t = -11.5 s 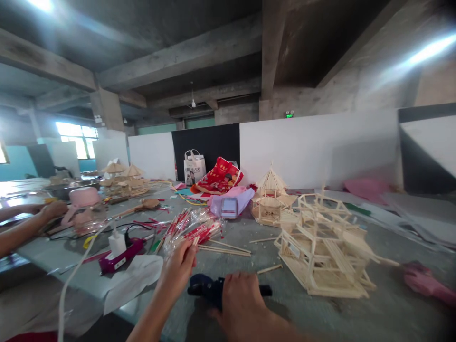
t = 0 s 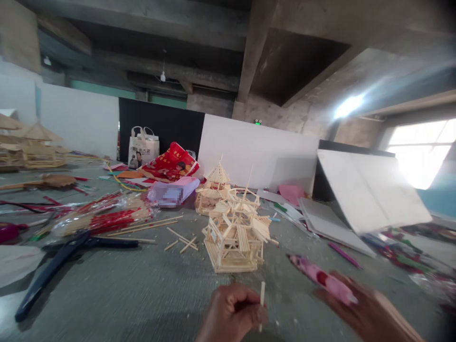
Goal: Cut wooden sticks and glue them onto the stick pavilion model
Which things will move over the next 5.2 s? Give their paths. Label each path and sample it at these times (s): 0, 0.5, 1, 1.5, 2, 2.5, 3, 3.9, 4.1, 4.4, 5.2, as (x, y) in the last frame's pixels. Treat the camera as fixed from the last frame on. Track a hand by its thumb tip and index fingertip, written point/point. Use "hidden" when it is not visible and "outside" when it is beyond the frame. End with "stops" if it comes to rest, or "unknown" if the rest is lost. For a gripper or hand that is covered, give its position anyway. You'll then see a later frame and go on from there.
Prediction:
pink hot glue gun: (325, 280) (297, 251) (305, 261) stops
short wooden stick: (262, 304) (239, 277) (243, 266) (237, 253) (236, 244) (237, 241) (238, 241) (239, 239) (239, 237) hidden hidden
left hand: (269, 310)/(266, 316) (244, 273)/(237, 280) (247, 248)/(240, 260) (239, 244)/(238, 255) (238, 241)/(237, 249) (239, 241)/(239, 248) (239, 241)/(239, 247) (239, 243)/(238, 244) (240, 243)/(239, 245) (240, 244)/(233, 247) (237, 243)/(234, 245)
right hand: (319, 282)/(324, 288) (291, 253)/(295, 257) (249, 268)/(244, 270) (242, 257)/(238, 258) (239, 252)/(238, 256) (239, 250)/(239, 254) (239, 250)/(240, 256) (244, 251)/(244, 258) (243, 251)/(242, 249) (249, 251)/(239, 225) (241, 248)/(233, 226)

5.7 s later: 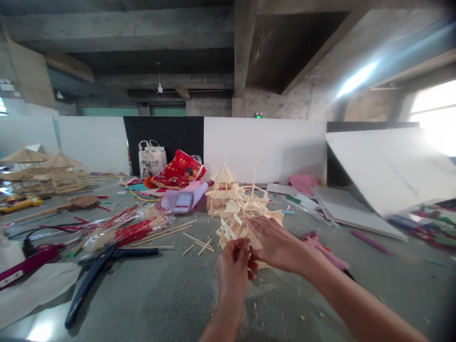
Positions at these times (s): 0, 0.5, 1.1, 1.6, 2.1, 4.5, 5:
short wooden stick: (204, 247) (204, 247) (204, 247) (204, 247) (204, 247) (205, 245) (233, 269)
left hand: (249, 242)/(249, 244) (252, 240)/(258, 247) (254, 237)/(257, 249) (252, 237)/(257, 252) (255, 235)/(257, 251) (203, 249)/(203, 253) (236, 264)/(231, 276)
right hand: (255, 248)/(245, 222) (257, 246)/(248, 234) (256, 249)/(246, 221) (282, 271)/(281, 280) (269, 264)/(253, 241) unknown

